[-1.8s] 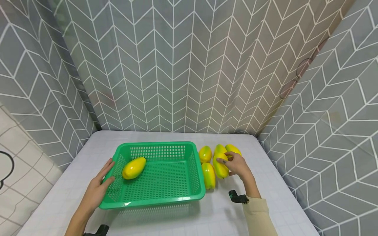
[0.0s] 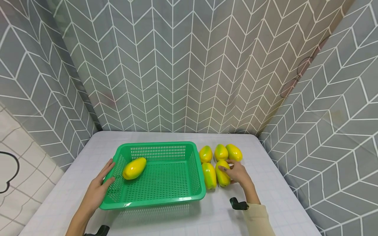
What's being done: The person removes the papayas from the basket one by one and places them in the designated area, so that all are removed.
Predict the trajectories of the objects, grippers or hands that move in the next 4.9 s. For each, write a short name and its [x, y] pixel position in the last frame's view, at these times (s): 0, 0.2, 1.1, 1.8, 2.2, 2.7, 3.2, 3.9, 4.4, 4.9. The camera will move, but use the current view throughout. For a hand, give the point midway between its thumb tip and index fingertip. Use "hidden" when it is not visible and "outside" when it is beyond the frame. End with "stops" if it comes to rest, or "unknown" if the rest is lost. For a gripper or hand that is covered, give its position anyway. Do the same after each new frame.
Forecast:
right hand: [223, 166] [223, 166] [228, 161] [219, 154] [209, 151] [199, 150] [191, 149] [181, 148] [175, 149] [168, 150]

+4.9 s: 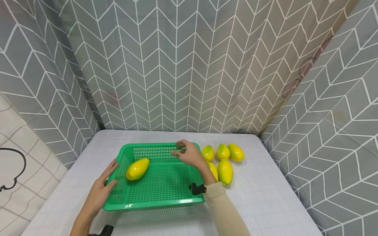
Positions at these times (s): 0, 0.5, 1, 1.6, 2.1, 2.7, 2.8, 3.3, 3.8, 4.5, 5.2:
yellow-green papaya: [138, 169] [138, 169] [138, 169] [138, 169] [138, 169] [138, 169] [136, 170] [135, 172] [135, 173] [140, 168] [150, 163]
right hand: [171, 149] [166, 147] [157, 148] [149, 152] [142, 156] [136, 161] [135, 162] [128, 167] [127, 170] [133, 165] [143, 159]

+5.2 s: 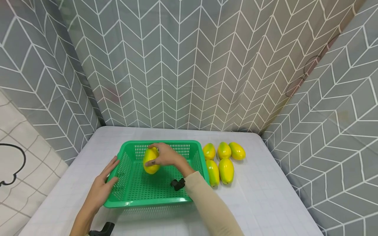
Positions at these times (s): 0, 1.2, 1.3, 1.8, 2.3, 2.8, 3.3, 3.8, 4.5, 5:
yellow-green papaya: [151, 161] [170, 153] [171, 153] [179, 152] [186, 151] [195, 150] [200, 150] [209, 150] [224, 155] [235, 158]
right hand: [144, 157] [165, 149] [166, 149] [175, 147] [182, 146] [192, 145] [198, 144] [207, 145] [223, 149] [233, 154]

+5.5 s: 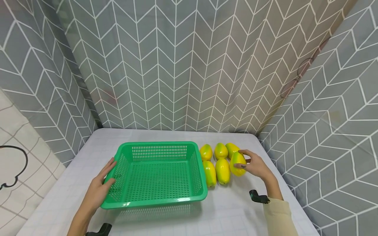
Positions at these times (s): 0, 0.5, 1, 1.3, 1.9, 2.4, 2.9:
yellow-green papaya: [238, 164] [239, 170] stops
right hand: [236, 160] [237, 166] [236, 169] [236, 169] [237, 168] [239, 166] [238, 158]

